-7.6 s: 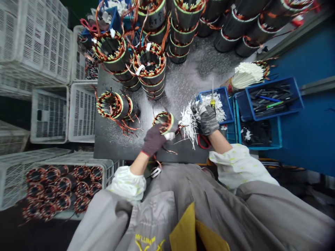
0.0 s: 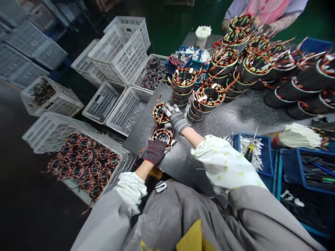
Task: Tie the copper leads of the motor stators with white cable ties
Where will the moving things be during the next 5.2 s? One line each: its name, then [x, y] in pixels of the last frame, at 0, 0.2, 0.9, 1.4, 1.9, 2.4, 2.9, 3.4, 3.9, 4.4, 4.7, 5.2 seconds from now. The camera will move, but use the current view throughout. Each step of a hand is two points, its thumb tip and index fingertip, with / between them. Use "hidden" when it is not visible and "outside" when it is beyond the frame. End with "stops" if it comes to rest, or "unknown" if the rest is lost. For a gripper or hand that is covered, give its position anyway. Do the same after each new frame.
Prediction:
copper-wound motor stator: [163, 137] [155, 127] [155, 115] stops
copper-wound motor stator with white tag: [211, 96] [211, 96] [210, 92] [211, 99] [204, 140] [212, 144] [218, 149] [217, 148] [220, 146] [221, 146] [223, 148] [219, 145]
left hand: [164, 148]/[164, 145] [155, 138]/[156, 135] [221, 108]/[218, 97] [222, 120]/[216, 117] [201, 141]/[210, 149] [223, 155]/[216, 154] [227, 140]/[227, 133] [229, 142]/[228, 138] [233, 140]/[227, 134] [232, 140]/[228, 135] [233, 141]/[229, 136] [293, 187]/[300, 167]
right hand: [166, 125]/[161, 108] [162, 118]/[158, 104] [199, 140]/[200, 133] [238, 163]/[237, 157] [297, 188]/[295, 188] [290, 181]/[279, 174] [252, 151]/[243, 146] [250, 147]/[237, 142] [277, 190]/[270, 185] [313, 198]/[304, 196] [321, 195]/[306, 196] [319, 183]/[300, 181]

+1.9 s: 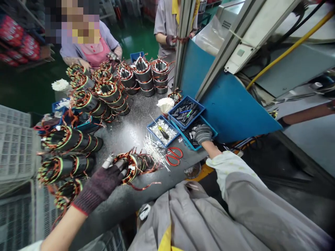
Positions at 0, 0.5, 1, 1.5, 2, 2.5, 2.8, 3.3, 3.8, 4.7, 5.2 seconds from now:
left hand: [115, 178]/[130, 172] [132, 172]/[135, 172] [118, 166]/[120, 157] [125, 163]/[127, 157] [124, 159]/[124, 155] [125, 160]/[124, 155] [125, 160]/[125, 156] [157, 161]/[151, 147] [154, 158]/[147, 154] [119, 160]/[115, 154] [119, 159]/[114, 153]
right hand: [194, 133]/[194, 132] [177, 142]/[174, 141] [143, 151]/[139, 151] [139, 151]/[134, 153] [187, 146]/[185, 145] [198, 133]/[198, 134] [191, 134]/[193, 137] [173, 138]/[174, 140] [156, 145]/[153, 135] [143, 149]/[142, 148] unknown

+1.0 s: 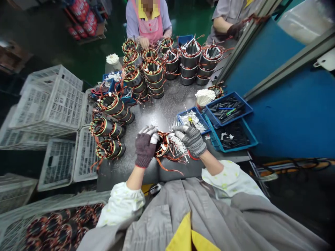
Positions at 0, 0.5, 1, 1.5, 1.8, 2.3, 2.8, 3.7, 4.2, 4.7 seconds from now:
left hand: [154, 136]/[155, 130] [159, 135]/[160, 131] [159, 132]/[158, 129] [159, 133]/[158, 130] [160, 133]/[159, 130] [194, 142]/[191, 127] [190, 139]/[183, 134] [154, 132]/[150, 126] [154, 131]/[149, 125] [159, 133]/[158, 126]
right hand: [176, 131]/[172, 130] [173, 129]/[167, 130] [217, 141]/[214, 140] [235, 132]/[233, 134] [229, 130]/[228, 134] [212, 127]/[210, 130] [193, 128]/[191, 119] [174, 130]/[172, 129] unknown

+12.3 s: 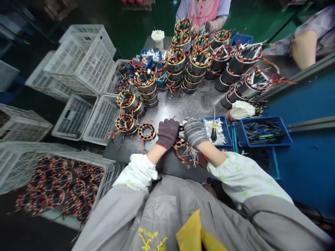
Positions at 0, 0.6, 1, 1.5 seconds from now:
left hand: [175, 129]/[175, 127] [170, 135]/[167, 129] [169, 135]/[167, 129] [180, 141]/[181, 136]
right hand: [181, 131]/[182, 126] [185, 116]/[183, 119] [184, 110]/[180, 121] [186, 138]/[183, 135]

